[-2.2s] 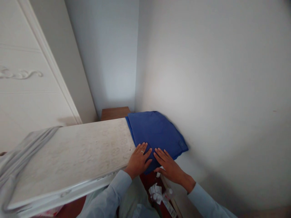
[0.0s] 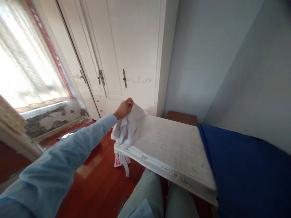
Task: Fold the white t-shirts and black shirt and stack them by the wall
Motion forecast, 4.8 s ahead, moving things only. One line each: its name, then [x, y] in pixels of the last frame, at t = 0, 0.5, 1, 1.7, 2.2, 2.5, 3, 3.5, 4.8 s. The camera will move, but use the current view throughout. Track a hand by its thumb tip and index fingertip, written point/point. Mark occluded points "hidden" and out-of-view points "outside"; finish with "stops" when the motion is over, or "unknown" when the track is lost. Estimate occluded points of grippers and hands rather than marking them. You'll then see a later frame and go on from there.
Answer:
white t-shirt with CHINA print: [127, 126] [151, 136] [147, 135] [168, 156] [186, 157] [174, 152] [163, 150] [163, 158] [177, 162]
left hand: [132, 104]/[133, 105] [139, 99]/[139, 99] [144, 106]/[141, 103] [147, 124]/[145, 123] [168, 163]/[170, 159] [159, 134]/[157, 141] [154, 116]/[156, 119] [167, 112]/[172, 113] [148, 134]/[146, 130]

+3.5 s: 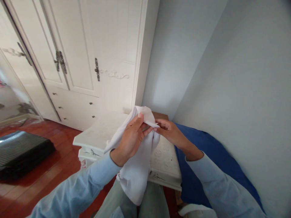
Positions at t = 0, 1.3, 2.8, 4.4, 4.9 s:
white t-shirt with CHINA print: [139, 159] [152, 158] [143, 149] [143, 152] [139, 153]
left hand: [145, 113]/[149, 115] [124, 136]/[122, 131] [111, 115]/[107, 109] [114, 123]/[116, 119] [115, 122]/[113, 123]
right hand: [153, 129]/[150, 122] [169, 145]/[173, 143] [183, 129]/[181, 126] [186, 133]/[189, 131] [148, 138]/[148, 133]

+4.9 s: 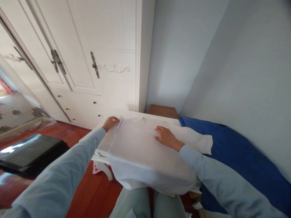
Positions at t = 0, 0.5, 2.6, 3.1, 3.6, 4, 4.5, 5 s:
left hand: [119, 120]/[118, 122] [119, 120]/[116, 122] [107, 123]/[106, 120] [108, 121]/[104, 120] unknown
right hand: [156, 136]/[156, 131] [159, 133]/[158, 130] [159, 133]/[158, 130] [159, 133]/[158, 130] [159, 133]/[158, 130] [160, 133]/[159, 130] [163, 130]/[164, 125] [165, 126]/[165, 122]

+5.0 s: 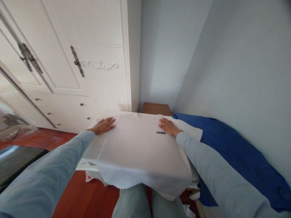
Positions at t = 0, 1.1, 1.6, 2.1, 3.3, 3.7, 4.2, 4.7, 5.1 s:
white t-shirt with CHINA print: [143, 150] [144, 148] [144, 148] [146, 145] [146, 156] [147, 157] [145, 150] [147, 154] [146, 154]
left hand: [114, 126]/[115, 119] [130, 134]/[131, 124] [135, 136]/[136, 128] [137, 141]/[138, 132] [136, 136]/[137, 134] [135, 135]/[137, 134] [136, 136]/[137, 134] stops
right hand: [159, 125]/[160, 120] [160, 167]/[153, 152] [171, 217]/[158, 201] [175, 197]/[182, 185] outside/[181, 213] outside [189, 201]/[186, 210] [194, 190]/[183, 185] [195, 198]/[193, 193]

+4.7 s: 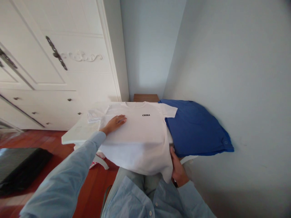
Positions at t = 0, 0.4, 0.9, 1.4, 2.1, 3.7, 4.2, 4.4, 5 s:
left hand: [125, 120]/[127, 120] [126, 121]/[127, 120] [124, 122]/[125, 119] [122, 123]/[123, 119] [118, 119]/[119, 117] [138, 115]/[137, 111] [151, 115]/[150, 111] [151, 113]/[150, 109] [147, 112]/[147, 108]
right hand: [169, 148]/[163, 148] [170, 154]/[170, 152] [162, 146]/[162, 150] [166, 151]/[167, 155] [165, 127]/[163, 129] [168, 108]/[171, 107] stops

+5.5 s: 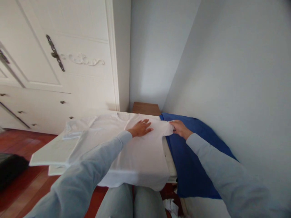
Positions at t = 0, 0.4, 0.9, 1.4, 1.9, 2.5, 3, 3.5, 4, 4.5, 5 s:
white t-shirt with CHINA print: [128, 150] [122, 149] [126, 150] [126, 151] [124, 150] [127, 151] [127, 153] [124, 151] [122, 155] [122, 155] [118, 154]
left hand: [151, 129]/[151, 124] [152, 133]/[154, 130] [143, 124]/[143, 120] [151, 137]/[150, 127] [151, 136]/[149, 127] [152, 137]/[150, 127] [137, 131]/[135, 125] [73, 130]/[64, 133] [82, 123]/[82, 122] [98, 142]/[98, 133] [87, 138]/[89, 136]
right hand: [168, 123]/[170, 122] [149, 133]/[148, 130] [155, 134]/[153, 131] [148, 127]/[148, 122] [157, 140]/[152, 129] [163, 140]/[162, 140] [156, 148]/[152, 147] [135, 144]/[131, 139] [122, 142]/[119, 138] [123, 142]/[119, 137] [110, 117]/[104, 114]

